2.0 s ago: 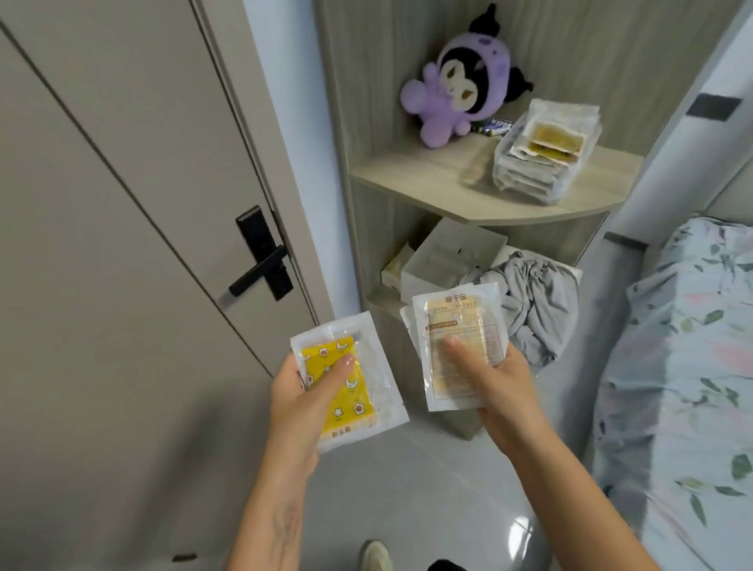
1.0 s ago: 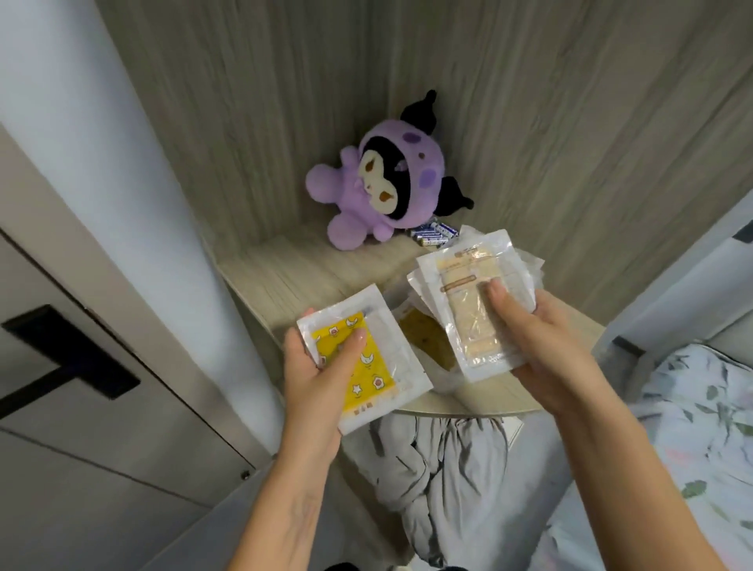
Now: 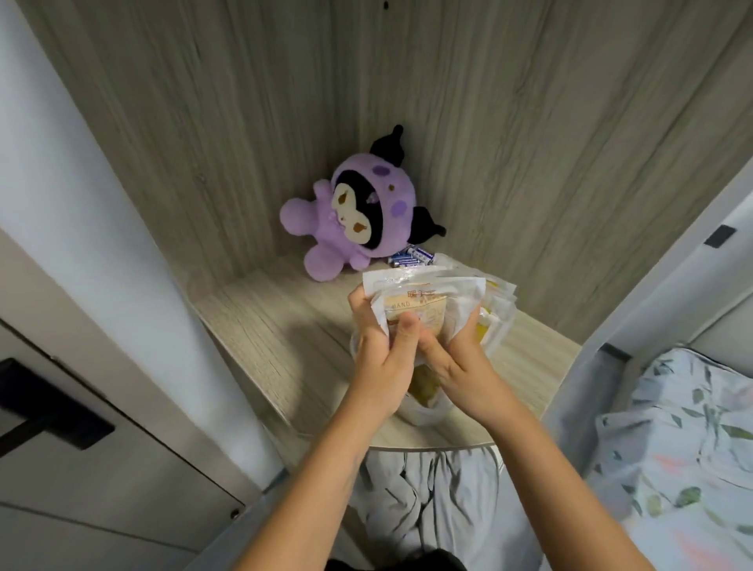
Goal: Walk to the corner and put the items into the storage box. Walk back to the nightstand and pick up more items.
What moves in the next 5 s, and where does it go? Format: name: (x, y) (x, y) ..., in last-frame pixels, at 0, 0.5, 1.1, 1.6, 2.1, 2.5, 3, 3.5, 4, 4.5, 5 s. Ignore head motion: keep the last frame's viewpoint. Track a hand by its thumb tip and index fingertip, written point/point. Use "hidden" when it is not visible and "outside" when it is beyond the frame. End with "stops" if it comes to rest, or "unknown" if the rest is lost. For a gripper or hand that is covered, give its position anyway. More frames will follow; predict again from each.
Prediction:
bunch of beige and white sachets: (424, 311) (418, 336) (409, 349) (416, 364) (411, 358) (409, 359) (409, 359) hidden hidden hidden hidden
left hand: (427, 313)/(436, 296) (393, 331)/(390, 313) (407, 327)/(405, 291) (415, 314)/(414, 307) (392, 360)/(413, 316) (402, 337)/(415, 311) (616, 538)/(653, 501) unknown
right hand: (407, 332)/(432, 296) (415, 340)/(408, 330) (390, 359)/(424, 369) (433, 335)/(435, 349) (402, 385)/(422, 344) (438, 369)/(450, 328) outside unknown

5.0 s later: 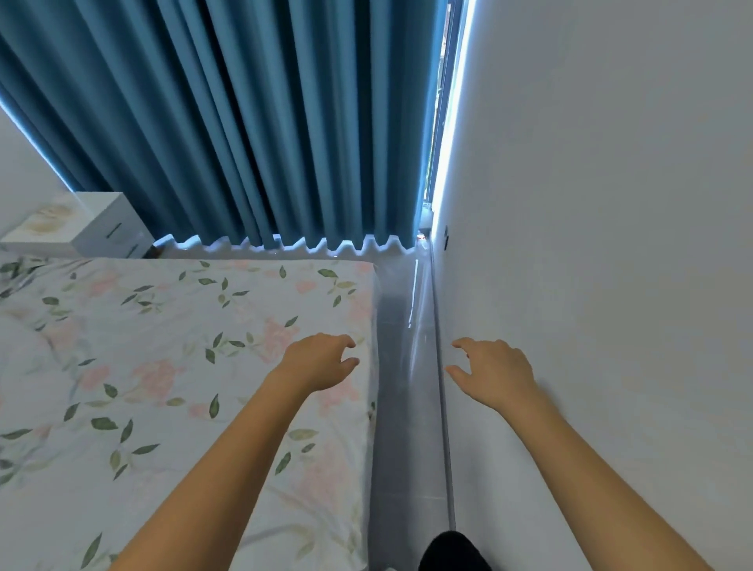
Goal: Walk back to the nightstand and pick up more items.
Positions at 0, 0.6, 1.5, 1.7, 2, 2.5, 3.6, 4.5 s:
left hand: (358, 353)/(352, 337) (398, 208)/(394, 210) (377, 132)/(377, 142) (355, 117)/(354, 125) (317, 109)/(317, 116) (263, 111)/(258, 117) (90, 132)/(91, 140) (32, 184)/(36, 189)
right hand: (447, 358)/(453, 334) (448, 219)/(451, 213) (409, 131)/(409, 129) (386, 114)/(384, 114) (346, 107)/(343, 109) (285, 107)/(282, 111) (123, 127)/(119, 134) (53, 174)/(50, 175)

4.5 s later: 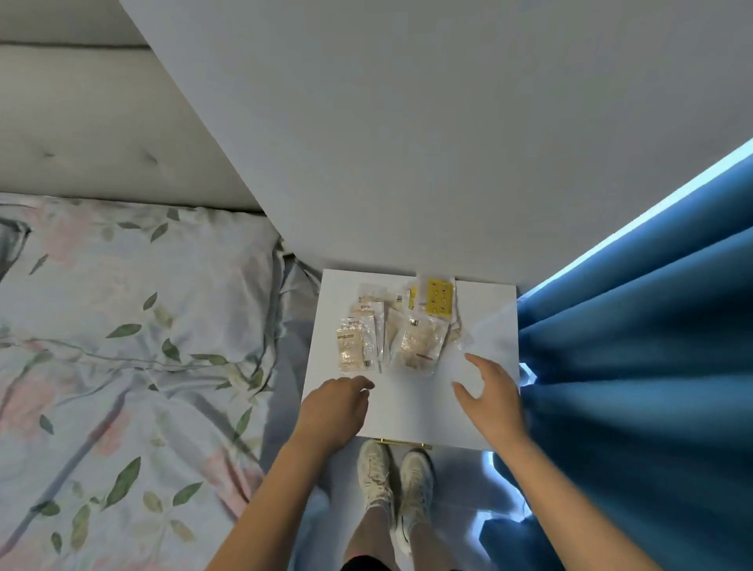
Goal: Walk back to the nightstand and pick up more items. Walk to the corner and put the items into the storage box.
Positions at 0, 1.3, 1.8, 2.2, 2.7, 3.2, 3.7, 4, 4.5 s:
bunch of beige sachets with brown stripe: (354, 344) (351, 339) (371, 338) (374, 338) (361, 345) (326, 355) (195, 475) outside hidden
bunch of beige sachets with barcode: (419, 341) (436, 355) (457, 332) (433, 299) (419, 302) (414, 341) (363, 391) outside hidden
left hand: (365, 385)/(372, 377) (360, 342)/(346, 343) (383, 333)/(355, 321) (374, 338)/(362, 336) (369, 344)/(362, 344) (335, 356)/(331, 349) (213, 462)/(203, 452) outside unknown
right hand: (453, 385)/(465, 357) (442, 354)/(447, 354) (448, 323)/(441, 319) (418, 294)/(427, 296) (408, 304)/(423, 295) (402, 340)/(407, 325) (334, 400)/(344, 356) outside/(131, 536) unknown

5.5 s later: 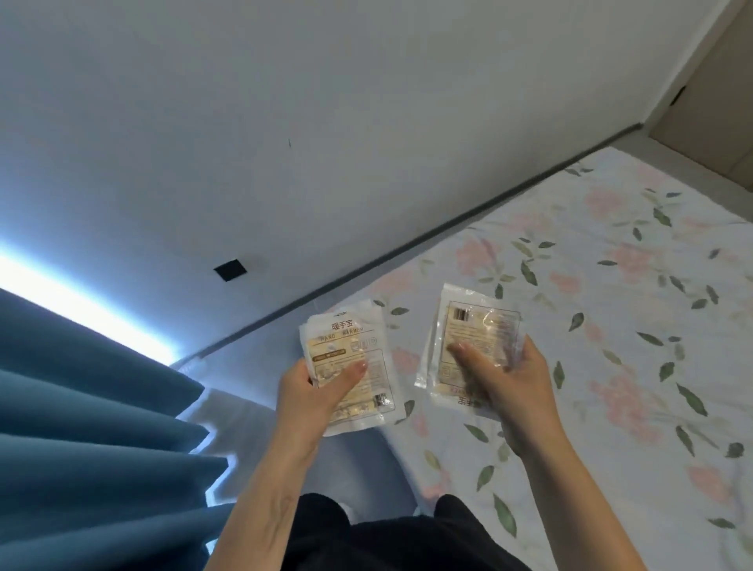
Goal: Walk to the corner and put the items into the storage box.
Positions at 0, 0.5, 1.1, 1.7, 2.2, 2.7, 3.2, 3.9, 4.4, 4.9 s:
bunch of beige sachets with brown stripe: (351, 370) (193, 245) (183, 144) (251, 65) (302, 44) (449, 15) outside outside outside outside
bunch of beige sachets with barcode: (474, 352) (282, 233) (251, 140) (305, 81) (344, 64) (491, 31) outside outside outside outside
left hand: (362, 364)/(354, 349) (202, 240)/(195, 230) (189, 145)/(190, 138) (256, 65)/(258, 58) (306, 43)/(310, 36) (454, 13)/(457, 8) outside outside outside outside
right hand: (452, 346)/(467, 328) (263, 230)/(280, 222) (236, 139)/(253, 134) (298, 76)/(310, 72) (340, 58)/(354, 55) (487, 25)/(501, 23) outside outside outside outside

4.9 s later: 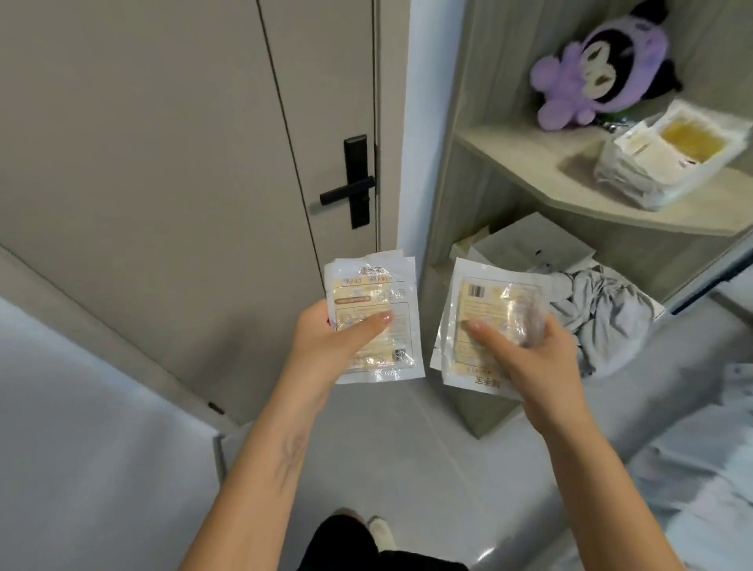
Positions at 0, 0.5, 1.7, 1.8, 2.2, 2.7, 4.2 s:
bunch of beige sachets with brown stripe: (374, 318) (529, 181) (685, 78) (677, 68) (688, 77) hidden hidden
bunch of beige sachets with barcode: (493, 328) (626, 177) (717, 80) (700, 88) (719, 85) (732, 107) (683, 142)
left hand: (389, 318)/(382, 302) (541, 179)/(536, 163) (698, 58)/(681, 57) (701, 67)/(679, 78) (691, 84)/(693, 70) (677, 138)/(659, 124) (662, 138)/(622, 143)
right hand: (469, 326)/(481, 307) (600, 185)/(615, 172) (688, 95)/(665, 100) (670, 113)/(674, 98) (696, 99)/(692, 95) (705, 116)/(699, 112) (694, 144)/(677, 131)

